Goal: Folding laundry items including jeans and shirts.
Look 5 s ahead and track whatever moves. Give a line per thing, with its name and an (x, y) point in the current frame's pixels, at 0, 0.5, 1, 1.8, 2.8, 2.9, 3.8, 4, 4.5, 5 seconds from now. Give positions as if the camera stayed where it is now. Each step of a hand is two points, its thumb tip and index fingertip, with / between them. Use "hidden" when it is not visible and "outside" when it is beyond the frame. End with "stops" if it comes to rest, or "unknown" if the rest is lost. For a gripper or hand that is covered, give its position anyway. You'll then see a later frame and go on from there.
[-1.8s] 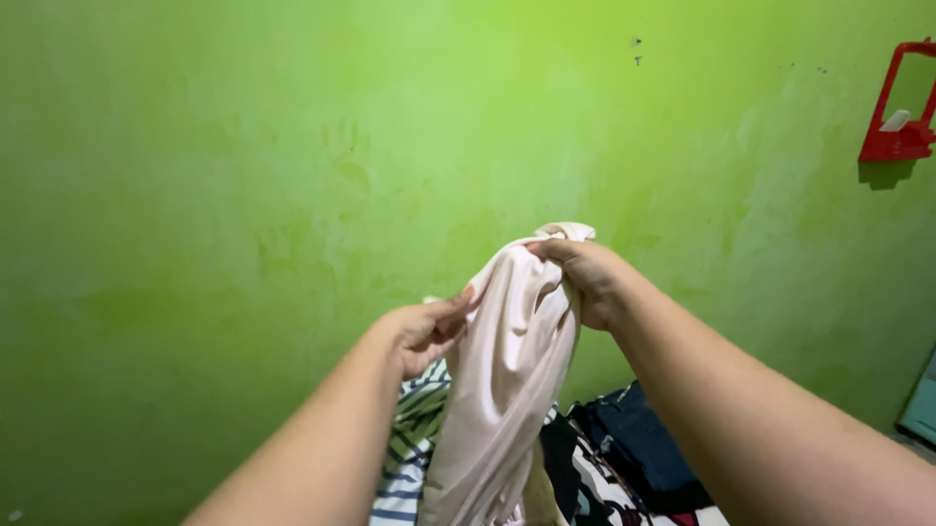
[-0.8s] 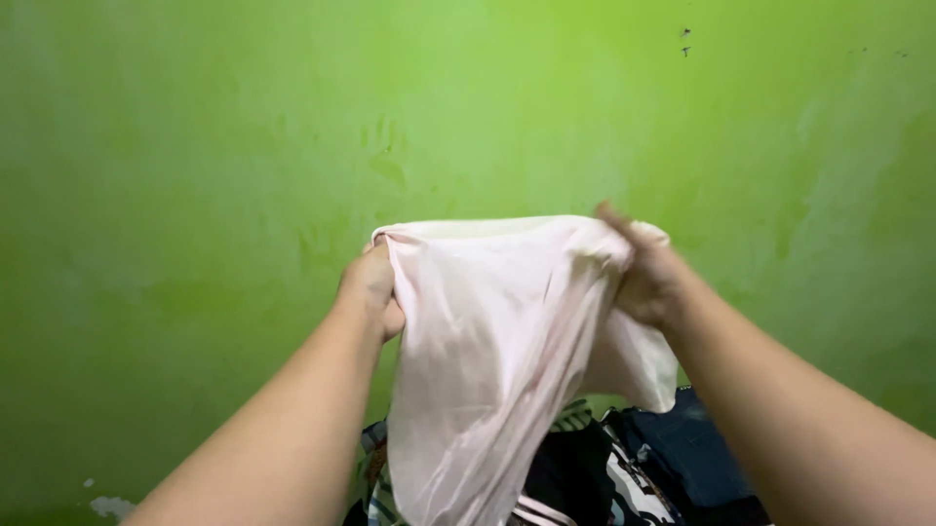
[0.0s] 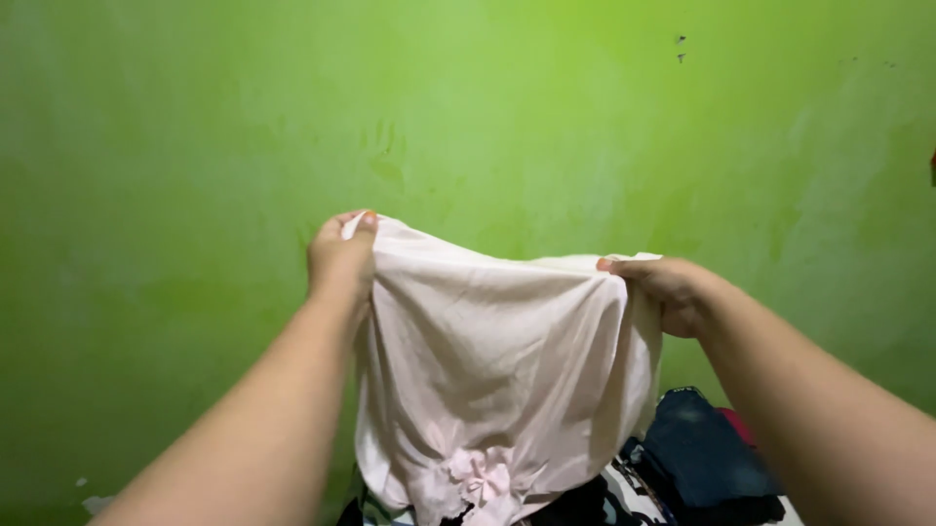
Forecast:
pale pink camisole: (497, 373) (493, 406) (489, 385) (496, 360) (506, 396) (507, 396) (502, 383) (520, 377) (514, 353) (489, 328)
left hand: (371, 215)/(370, 216) (402, 298)/(411, 242) (403, 247)/(374, 266) (357, 253)/(342, 242) (487, 247)/(490, 271) (485, 250)/(490, 269) (491, 324)/(487, 331) (477, 360)/(477, 361) (424, 306)/(433, 303) (433, 198)/(403, 203)
right hand: (605, 258)/(593, 271) (622, 342)/(605, 323) (613, 274)/(600, 265) (652, 262)/(654, 260) (506, 263)/(510, 277) (511, 259)/(511, 274) (528, 254)/(522, 235) (550, 222)/(535, 207) (603, 233)/(596, 210) (593, 227)/(591, 225)

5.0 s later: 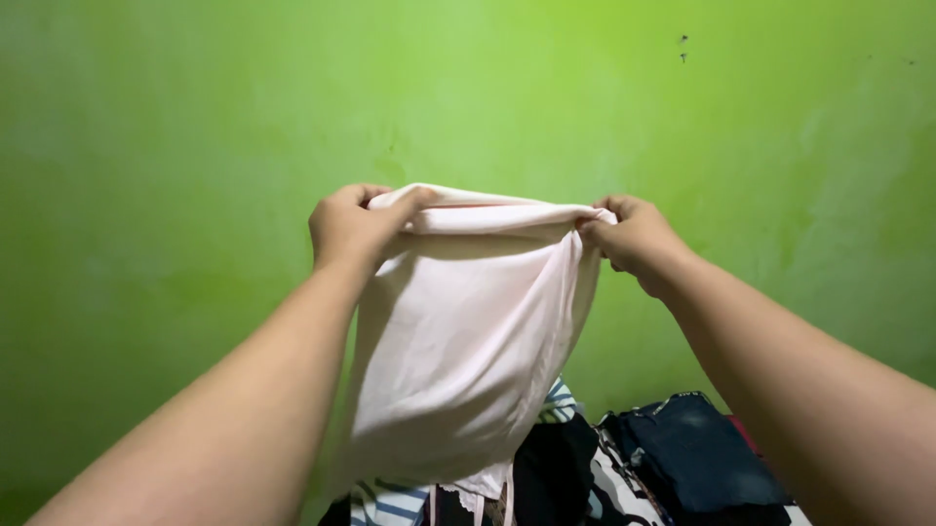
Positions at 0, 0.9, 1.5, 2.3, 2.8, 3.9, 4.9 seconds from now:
pale pink camisole: (468, 336) (473, 313) (479, 314) (492, 404) (472, 413) (478, 422) (478, 426)
left hand: (412, 199)/(384, 205) (403, 194)/(405, 188) (417, 274)/(418, 274) (424, 383)/(418, 389) (413, 358)/(405, 365) (371, 300)/(374, 308) (420, 429)/(422, 466)
right hand: (584, 230)/(582, 227) (564, 194)/(558, 195) (577, 243)/(572, 253) (571, 363)/(569, 361) (532, 335)/(536, 334) (553, 298)/(546, 324) (521, 408)/(544, 425)

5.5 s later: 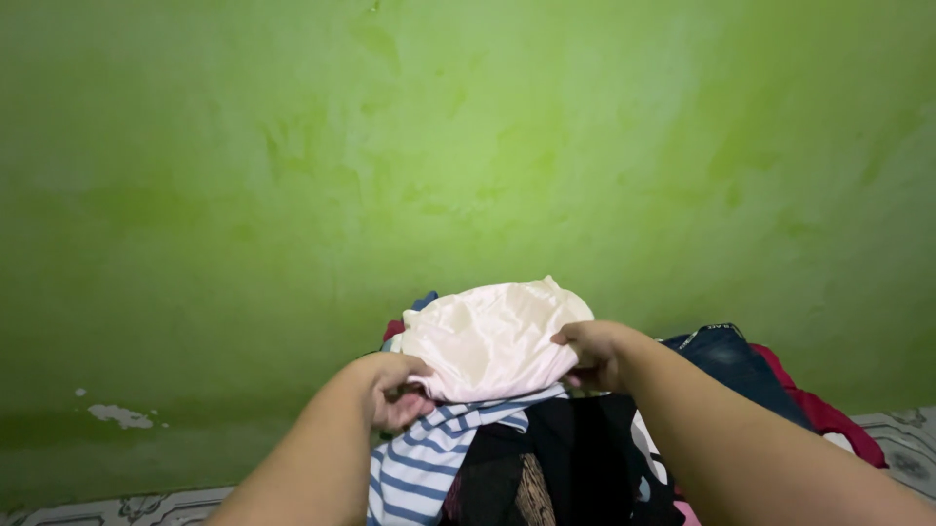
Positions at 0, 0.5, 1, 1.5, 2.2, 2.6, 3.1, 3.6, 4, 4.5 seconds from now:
pale pink camisole: (490, 340) (483, 337) (563, 307) (745, 295) (801, 331) (782, 348) (715, 368) (688, 400) (719, 400) (719, 400)
left hand: (427, 365)/(421, 382) (422, 334)/(427, 350) (455, 283)/(457, 283) (594, 251)/(594, 253) (660, 309)/(656, 311) (654, 334)/(649, 336) (636, 387)/(626, 387) (626, 445)/(615, 453) (609, 390)/(615, 409) (616, 325)/(613, 338)
right hand: (551, 339)/(555, 349) (551, 314)/(547, 320) (633, 275)/(615, 280) (793, 250)/(777, 253) (824, 314)/(806, 321) (791, 324)/(776, 330) (741, 368)/(730, 370) (734, 434)/(726, 437) (754, 382)/(747, 406) (817, 321)/(757, 341)

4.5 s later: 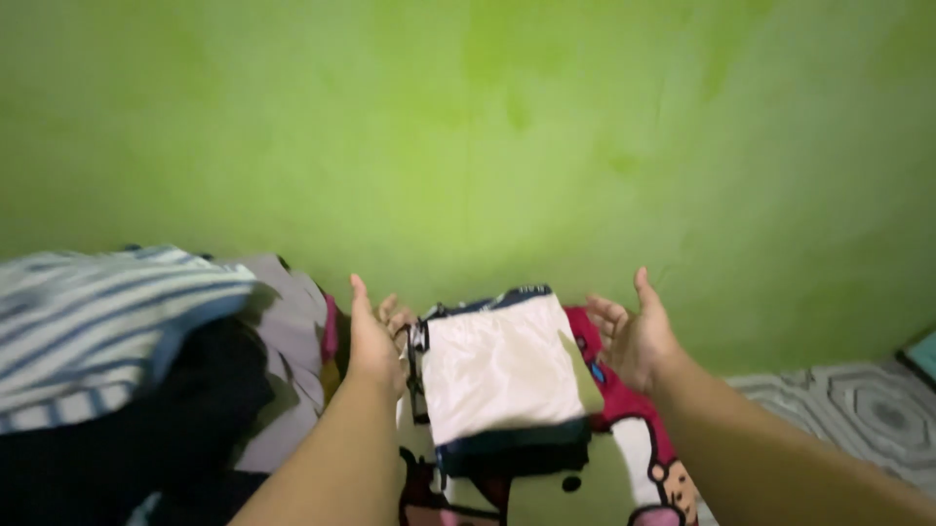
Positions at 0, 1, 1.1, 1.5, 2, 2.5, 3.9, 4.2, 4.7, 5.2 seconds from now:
blue and white striped shirt: (102, 329) (102, 329) (102, 329) (102, 329) (102, 329) (102, 329) (296, 341) (294, 354) (251, 317) (244, 282)
left hand: (353, 280)/(395, 297) outside outside outside outside outside outside/(88, 215) outside/(91, 210) outside/(26, 193) outside
right hand: (644, 272)/(586, 299) outside/(398, 85) outside/(333, 88) outside/(177, 93) (117, 14)/(151, 119) (92, 64)/(118, 150) (238, 273)/(239, 321) (250, 266)/(239, 289) outside (124, 200)/(151, 181)

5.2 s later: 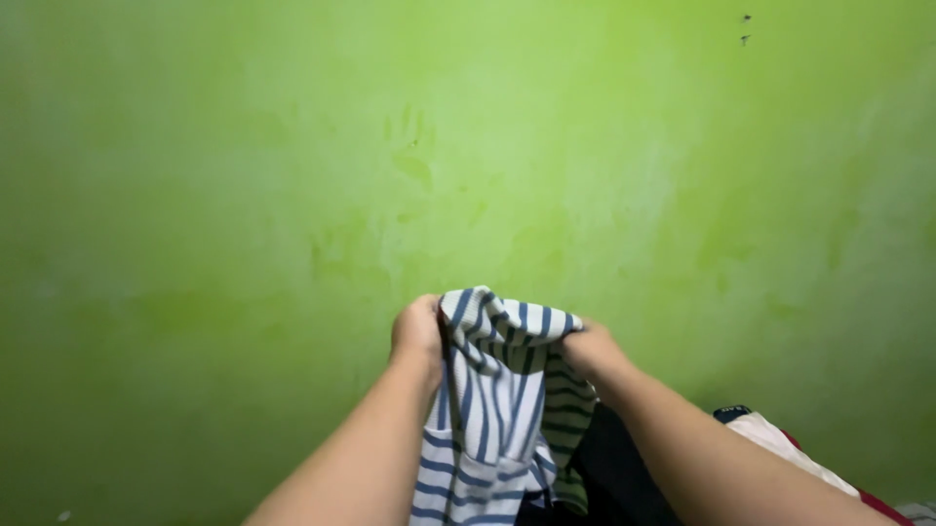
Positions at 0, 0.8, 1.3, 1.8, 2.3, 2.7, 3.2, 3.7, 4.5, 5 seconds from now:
blue and white striped shirt: (494, 402) (518, 427) (534, 422) (535, 421) (542, 422) (551, 430) (553, 433) (536, 417) (536, 419) (543, 388)
left hand: (441, 300)/(458, 299) (516, 329)/(510, 337) (538, 330)/(532, 339) (539, 328)/(534, 337) (545, 327)/(540, 337) (552, 331)/(549, 342) (554, 337)/(551, 345) (532, 314)/(530, 316) (540, 295)/(539, 295) (544, 229)/(540, 222)
right hand: (566, 340)/(556, 330) (567, 383)/(561, 376) (562, 388)/(564, 394) (564, 378)/(556, 386) (572, 361)/(566, 379) (590, 343)/(575, 380) (581, 355)/(572, 378) (553, 368)/(545, 355) (559, 308)/(546, 292) (591, 387)/(605, 348)

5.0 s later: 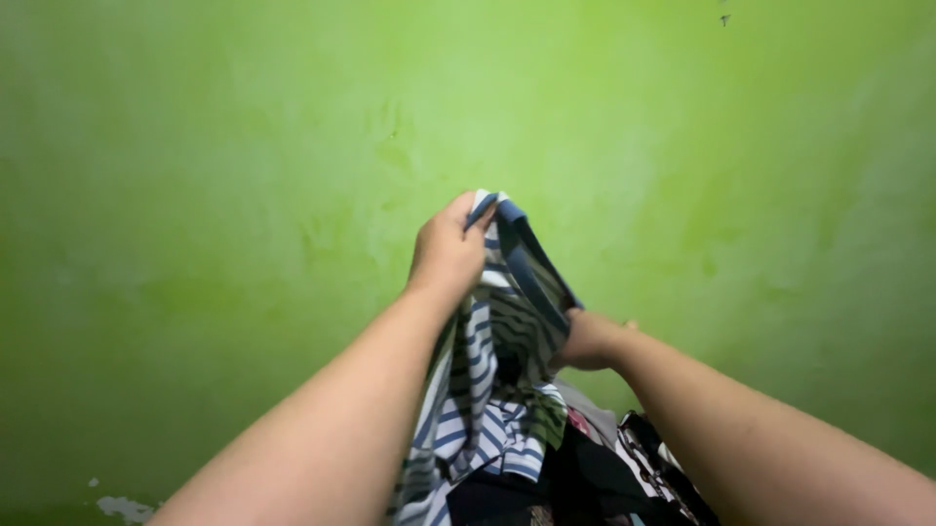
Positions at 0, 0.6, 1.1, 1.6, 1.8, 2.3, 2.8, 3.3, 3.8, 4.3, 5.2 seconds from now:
blue and white striped shirt: (490, 365) (507, 340) (516, 326) (552, 330) (563, 339) (575, 355) (600, 392) (605, 419) (602, 410) (602, 415) (626, 376)
left hand: (489, 210)/(488, 204) (448, 219)/(443, 215) (415, 201)/(409, 205) (422, 203)/(415, 214) (445, 210)/(429, 226) (450, 207)/(435, 222) (495, 208)/(478, 212) (502, 232)/(489, 236) (472, 243)/(470, 235) (489, 230)/(483, 249) (530, 207)/(534, 224)
right hand: (549, 368)/(566, 330) (627, 280)/(629, 268) (652, 231)/(648, 215) (669, 243)/(671, 249) (686, 259)/(685, 266) (711, 244)/(700, 260) (754, 238)/(739, 253) (754, 288)/(752, 284) (748, 293)/(759, 296) (802, 277)/(785, 269) (811, 269)/(797, 265)

